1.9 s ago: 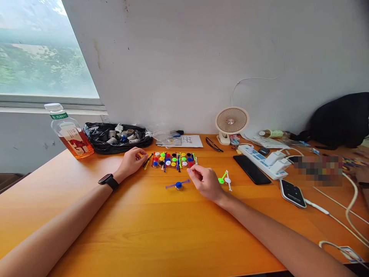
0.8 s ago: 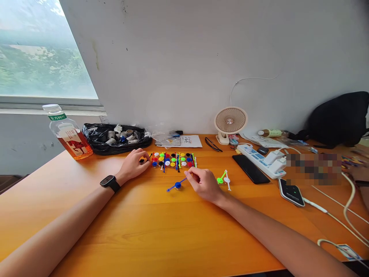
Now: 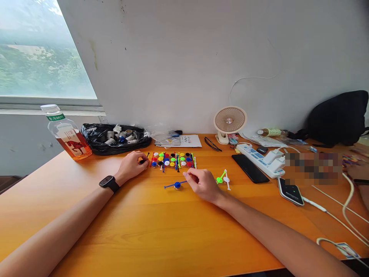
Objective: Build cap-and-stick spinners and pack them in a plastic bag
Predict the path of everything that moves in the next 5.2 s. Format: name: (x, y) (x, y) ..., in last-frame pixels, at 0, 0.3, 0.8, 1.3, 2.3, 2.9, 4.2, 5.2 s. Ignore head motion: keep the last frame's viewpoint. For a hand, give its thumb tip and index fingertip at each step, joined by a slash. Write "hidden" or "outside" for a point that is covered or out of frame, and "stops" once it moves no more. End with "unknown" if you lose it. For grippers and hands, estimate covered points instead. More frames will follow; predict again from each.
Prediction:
blue cap-and-stick spinner: (177, 185) (177, 185) (177, 185) (177, 185) (228, 185) (225, 188) stops
yellow stick: hidden hidden (150, 159) (144, 150) (176, 181) (182, 180) (177, 185) (178, 185)
left hand: (148, 161)/(148, 162) (150, 161)/(150, 162) (153, 158)/(151, 159) (147, 149)/(144, 152) (177, 182)/(177, 182) (169, 176)/(174, 174) (183, 192)/(180, 187) (178, 188)/(178, 190)
right hand: (184, 174)/(191, 183) (184, 174)/(191, 184) (184, 175)/(192, 185) (180, 186)/(176, 184) (197, 176)/(193, 177) (191, 179)/(183, 175) (183, 184)/(181, 184) (182, 186)/(179, 183)

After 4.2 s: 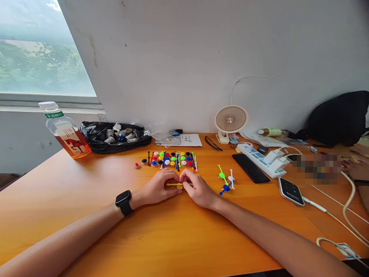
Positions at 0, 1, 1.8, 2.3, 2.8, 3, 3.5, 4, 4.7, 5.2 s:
left hand: (184, 191)/(181, 187) (179, 187)/(178, 189) (171, 167)/(171, 170) (171, 168)/(172, 172) (178, 182)/(180, 180) (179, 187)/(182, 180) (174, 174)/(178, 173) (170, 167)/(173, 169) (151, 157)/(148, 155) (150, 158)/(149, 158)
right hand: (184, 183)/(182, 184) (182, 185)/(179, 182) (187, 170)/(188, 176) (188, 169)/(189, 175) (188, 169)/(188, 174) (188, 168)/(188, 174) (188, 167)/(188, 176) (187, 169)/(190, 178) (183, 181)/(180, 180) (179, 196)/(175, 196)

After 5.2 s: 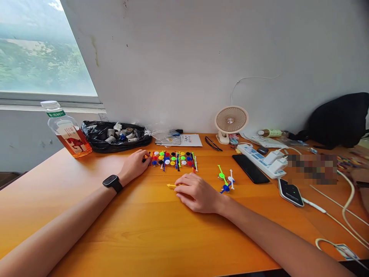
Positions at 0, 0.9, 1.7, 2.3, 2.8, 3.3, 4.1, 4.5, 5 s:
yellow stick: (174, 186) hidden (218, 184) stops
black stick: (149, 155) (148, 152) (149, 151) hidden hidden (175, 194) (183, 200) (183, 182) (176, 180)
black cap: (144, 160) (142, 159) (142, 159) (140, 156) (170, 185) (173, 184) (175, 183) (175, 183) (179, 183)
red stick: (152, 157) (152, 157) (152, 157) (148, 152) (178, 192) (176, 196) (192, 210) (204, 205) (204, 205)
left hand: (150, 158)/(149, 158) (149, 155)/(148, 158) (150, 157)/(152, 158) (148, 151)/(149, 153) (182, 188)/(183, 189) (172, 185)/(177, 185) (169, 189)/(175, 181) (168, 192)/(177, 182) (177, 186)/(175, 183)
right hand: (179, 196)/(176, 196) (192, 169)/(197, 173) (184, 178)/(186, 181) (185, 177)/(186, 181) (185, 181)/(181, 184) (185, 189)/(181, 190) (190, 199)/(186, 197) (192, 184)/(189, 184) (183, 180)/(178, 183)

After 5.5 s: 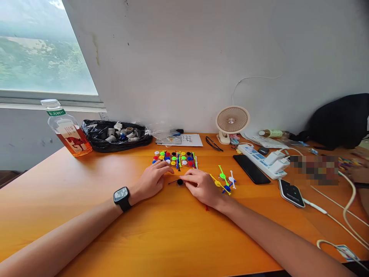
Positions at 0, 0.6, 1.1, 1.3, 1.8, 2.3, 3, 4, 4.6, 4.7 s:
red stick: (207, 209) (207, 209) (207, 209) (207, 209) (207, 209) (207, 209) (197, 178) (195, 173) (191, 173) (190, 174)
left hand: (162, 176)/(174, 175) (178, 184)/(180, 184) (178, 186)/(181, 188) (178, 187)/(182, 187) (170, 169)/(173, 170) (167, 166)/(171, 167) (159, 183)/(164, 174) (164, 184)/(167, 183) stops
right hand: (185, 179)/(178, 180) (185, 184)/(179, 185) (186, 186)/(180, 187) (184, 186)/(179, 187) (186, 169)/(183, 169) (193, 174)/(195, 179) (206, 190)/(199, 188) (195, 174)/(191, 175) (194, 174)/(187, 172) (192, 176)/(184, 173)

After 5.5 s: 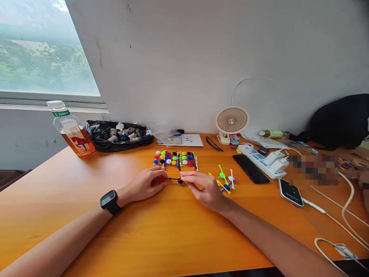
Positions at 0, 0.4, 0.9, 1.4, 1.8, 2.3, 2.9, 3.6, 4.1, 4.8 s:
black stick: (178, 179) (179, 179) (181, 184) (190, 189) (201, 198) hidden hidden (222, 185) stops
black cap: (180, 181) (180, 181) (180, 181) hidden hidden hidden hidden (224, 187) stops
red stick: (189, 175) (189, 176) (187, 177) (193, 174) (193, 177) (194, 188) (194, 170) (180, 184) stops
red cap: (161, 179) (161, 180) (164, 180) (169, 182) (174, 183) (174, 183) (182, 185) stops
left hand: (166, 183)/(168, 181) (167, 183)/(168, 180) (168, 185)/(168, 182) (168, 186)/(171, 183) (172, 190)/(176, 185) (171, 190)/(176, 185) (175, 197)/(183, 182) (174, 188)/(180, 185) (176, 190)/(186, 186) (175, 190)/(186, 189)
right hand: (188, 181)/(179, 181) (189, 181)/(181, 183) (189, 183)/(179, 183) (195, 182)/(193, 189) (200, 184)/(202, 192) (202, 189)/(207, 195) (195, 175)/(191, 169) (181, 182)/(183, 179) (182, 181)/(184, 177) (179, 184)/(183, 181)

